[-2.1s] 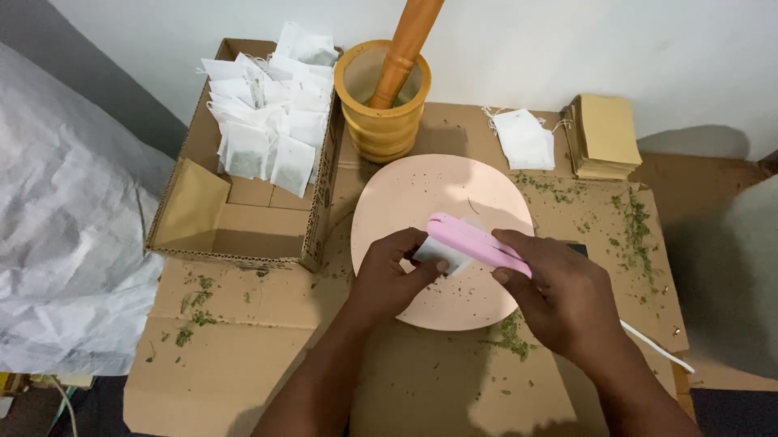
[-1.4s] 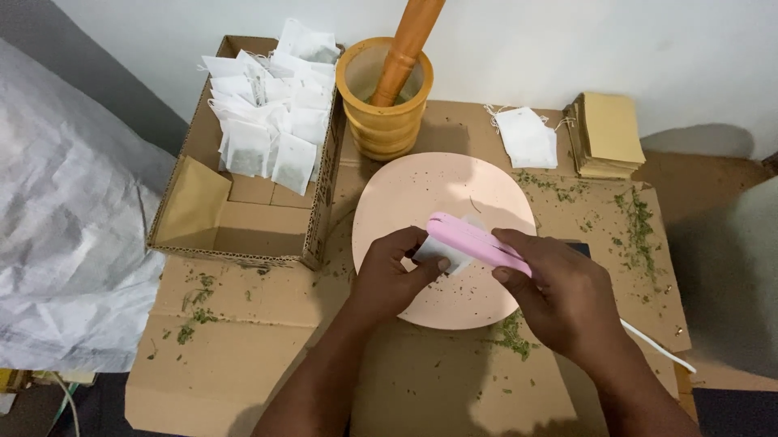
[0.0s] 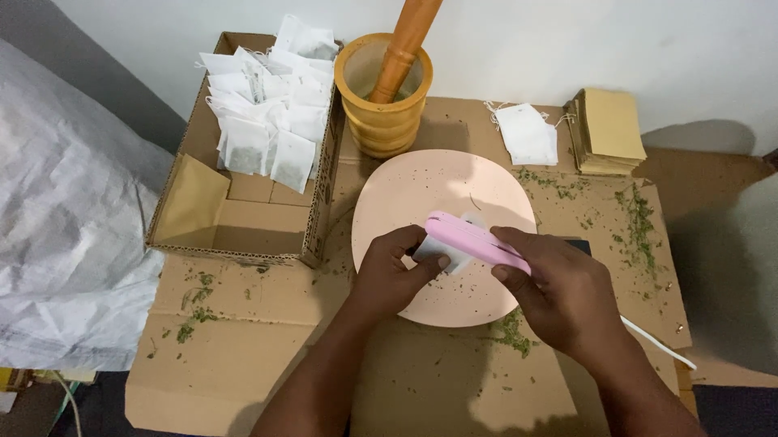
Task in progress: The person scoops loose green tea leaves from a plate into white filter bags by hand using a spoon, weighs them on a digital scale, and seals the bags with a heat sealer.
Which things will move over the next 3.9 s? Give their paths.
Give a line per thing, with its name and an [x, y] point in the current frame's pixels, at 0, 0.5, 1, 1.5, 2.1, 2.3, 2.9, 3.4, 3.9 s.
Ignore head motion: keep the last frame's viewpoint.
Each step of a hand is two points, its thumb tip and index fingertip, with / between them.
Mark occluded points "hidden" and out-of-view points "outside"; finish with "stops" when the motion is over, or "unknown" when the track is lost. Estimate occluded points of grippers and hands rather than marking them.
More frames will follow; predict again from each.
left hand: [446, 260]/[435, 263] [446, 259]/[428, 266] [442, 254]/[416, 267] stops

